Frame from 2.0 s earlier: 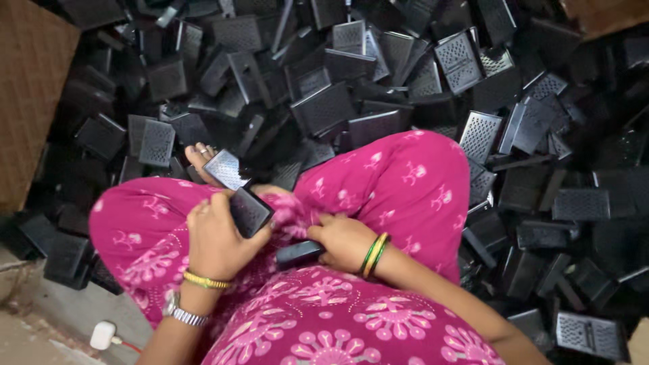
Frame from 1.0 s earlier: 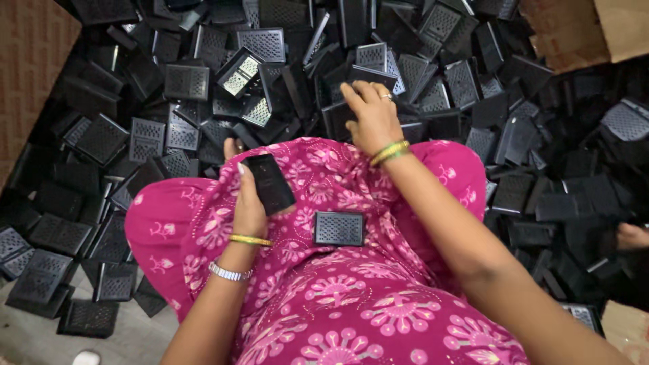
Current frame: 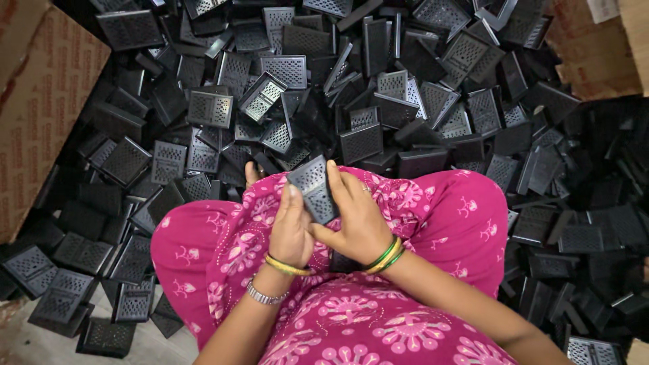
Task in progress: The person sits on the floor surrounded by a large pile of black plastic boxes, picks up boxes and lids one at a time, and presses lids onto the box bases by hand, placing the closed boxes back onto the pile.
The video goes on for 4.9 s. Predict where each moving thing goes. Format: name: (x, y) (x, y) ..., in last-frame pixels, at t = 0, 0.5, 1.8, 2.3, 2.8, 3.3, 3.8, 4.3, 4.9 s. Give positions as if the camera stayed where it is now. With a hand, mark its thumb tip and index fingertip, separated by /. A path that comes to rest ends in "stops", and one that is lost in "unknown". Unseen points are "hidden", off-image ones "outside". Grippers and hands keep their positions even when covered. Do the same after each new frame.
black perforated plastic box: (312, 190) (348, 212) (347, 232) (354, 239) (360, 261) (364, 273) stops
black plastic box lid: (316, 188) (345, 200) (343, 206) (342, 222) hidden hidden hidden hidden hidden
black plastic box half: hidden hidden hidden hidden (359, 142) (384, 125) (372, 188) hidden hidden
left hand: (296, 187)/(302, 166) (336, 207)/(312, 166) (342, 222)/(314, 177) (331, 229)/(316, 190) (343, 252)/(348, 231) (321, 210)/(316, 197) (304, 204)/(304, 195) (316, 258)/(311, 254) (339, 122)/(323, 117)
right hand: (315, 226)/(333, 159) (367, 218)/(358, 180) (364, 231)/(352, 200) (350, 257)/(350, 215) (351, 215)/(350, 202) (371, 142)/(401, 117) (372, 218)/(375, 175) (352, 143)/(365, 126) (427, 147)/(432, 139)

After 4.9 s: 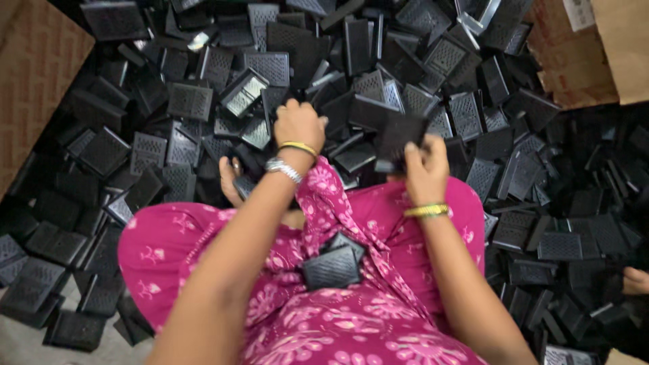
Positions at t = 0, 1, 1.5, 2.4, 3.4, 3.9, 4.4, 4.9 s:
black perforated plastic box: (400, 142) (327, 195) (319, 201) (327, 219) (311, 245) (296, 267) stops
black plastic box half: hidden hidden hidden hidden hidden hidden (240, 217) (268, 209)
left hand: (324, 121)/(309, 116) (334, 204)/(308, 179) (319, 213)/(303, 170) (326, 236)/(309, 189) (300, 249)/(300, 230) (286, 225)/(282, 215) (218, 202)/(223, 177) (285, 223)/(268, 203)
right hand: (410, 148)/(415, 140) (339, 229)/(335, 179) (333, 226)/(327, 192) (340, 243)/(332, 210) (320, 243)/(314, 226) (340, 132)/(345, 131) (303, 166)/(297, 153) (302, 226)/(305, 226)

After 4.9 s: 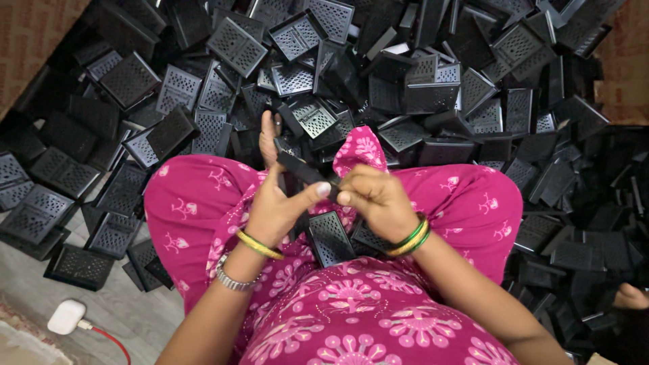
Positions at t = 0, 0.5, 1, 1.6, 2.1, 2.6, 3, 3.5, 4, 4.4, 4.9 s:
black perforated plastic box: hidden (316, 149) (340, 175) (353, 196) (345, 214) (306, 250) stops
black perforated plastic box: hidden hidden hidden hidden hidden hidden (433, 118) (440, 107) (363, 163) (370, 169) (352, 190)
black plastic box lid: hidden hidden hidden hidden hidden hidden hidden (329, 109) (348, 182) (345, 180) (345, 193)
left hand: (320, 191)/(302, 168) (100, 56)/(78, 51) (307, 169)/(313, 152) (339, 181)/(338, 158) (323, 201)/(332, 185) (296, 171)/(284, 159) (311, 110)/(312, 108) (307, 110)/(314, 100) (361, 200)/(348, 163) (351, 188)/(332, 138) (346, 198)/(332, 152)
right hand: (339, 198)/(341, 198) (315, 147)/(317, 124) (360, 175)/(346, 154) (369, 210)/(356, 177) (355, 233)/(344, 208) (342, 126)/(346, 119) (448, 118)/(456, 92) (425, 115)/(452, 99) (373, 175)/(371, 147) (378, 175)/(373, 148) (354, 213)/(352, 173)

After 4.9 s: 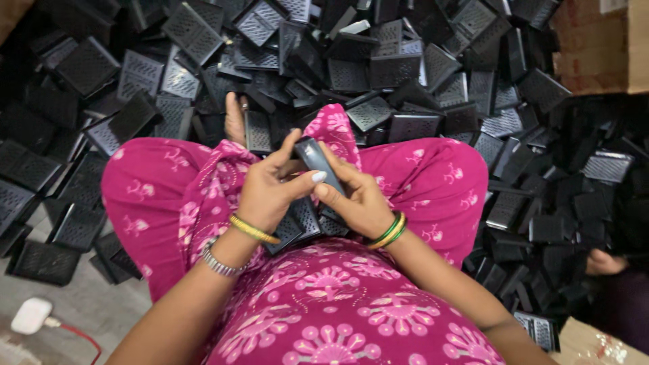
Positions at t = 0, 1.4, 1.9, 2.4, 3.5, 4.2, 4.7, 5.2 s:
black perforated plastic box: (284, 233) (284, 233) (274, 256) (273, 229) stops
black perforated plastic box: (320, 167) (264, 204) hidden hidden hidden hidden hidden hidden
black perforated plastic box: hidden hidden hidden (383, 89) (329, 210) (326, 192) (329, 194) (338, 195)
black plastic box lid: hidden hidden hidden hidden (365, 123) (333, 190) (333, 192) (342, 193)
left hand: (315, 175)/(300, 132) (250, 199)/(248, 182) (287, 236)/(279, 221) (311, 162)/(300, 135) (318, 176)/(342, 180) (312, 176)/(311, 152) (321, 190)/(315, 156) (322, 185)/(320, 158)
right hand: (322, 188)/(319, 150) (326, 159)/(321, 131) (365, 125)/(361, 101) (386, 95)/(398, 88) (369, 140)/(373, 111) (342, 207)/(332, 172) (344, 208)/(331, 180) (340, 221)/(337, 176)

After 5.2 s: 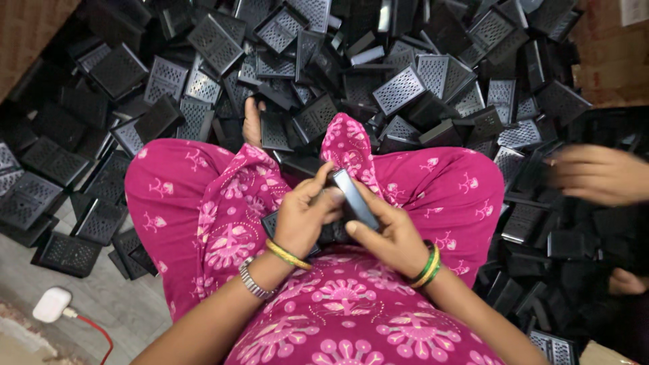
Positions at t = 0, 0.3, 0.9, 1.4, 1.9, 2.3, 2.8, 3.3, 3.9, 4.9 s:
black perforated plastic box: hidden hidden (357, 217) (348, 226) (339, 235) (320, 250) (600, 250) hidden hidden hidden
black perforated plastic box: hidden hidden (312, 209) (319, 225) (290, 210) (325, 179) (317, 155) (379, 194) (503, 300) (497, 357)
black perforated plastic box: (272, 223) (283, 238) (296, 255) (301, 262) (290, 223) (324, 175) (316, 166) (371, 221) (516, 355) outside
black perforated plastic box: (352, 201) (356, 209) (338, 228) (346, 236) (339, 226) (318, 242) (596, 244) hidden hidden hidden
left hand: (336, 190)/(335, 163) (344, 195)/(345, 179) (315, 216)/(290, 196) (308, 241)/(309, 200) (292, 187)/(290, 177) (318, 146)/(319, 150) (303, 139)/(302, 138) (351, 180)/(344, 160) (471, 313)/(457, 257) (440, 296)/(437, 285)
right hand: (354, 227)/(352, 182) (380, 216)/(373, 184) (352, 241)/(356, 198) (356, 266)/(349, 205) (344, 266)/(337, 225) (334, 272)/(300, 220) (559, 282)/(586, 252) (609, 338)/outside (447, 309)/(484, 240) (470, 341)/(474, 336)

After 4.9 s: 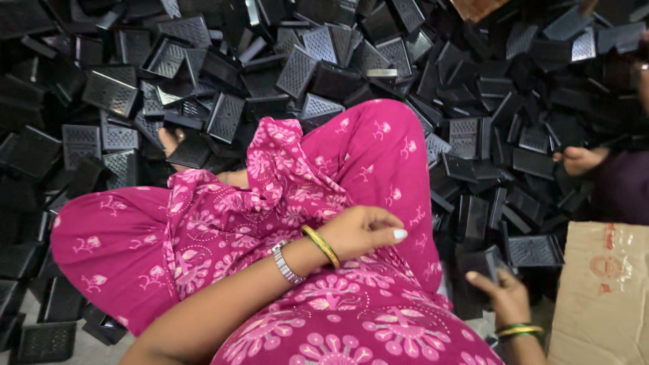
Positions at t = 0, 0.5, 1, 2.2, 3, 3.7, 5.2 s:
black perforated plastic box: (479, 272) (479, 283) (506, 274) hidden hidden hidden hidden
left hand: (402, 236)/(402, 231) (392, 232)/(395, 224) (316, 196)/(324, 187) (234, 179)/(237, 168) (291, 144)/(297, 134) (284, 142)/(288, 131) (239, 132)/(244, 125)
right hand: (471, 276)/(475, 270) (469, 283)/(481, 273) outside outside (575, 117)/(583, 117) (603, 40)/(608, 43) (263, 42)/(243, 9)

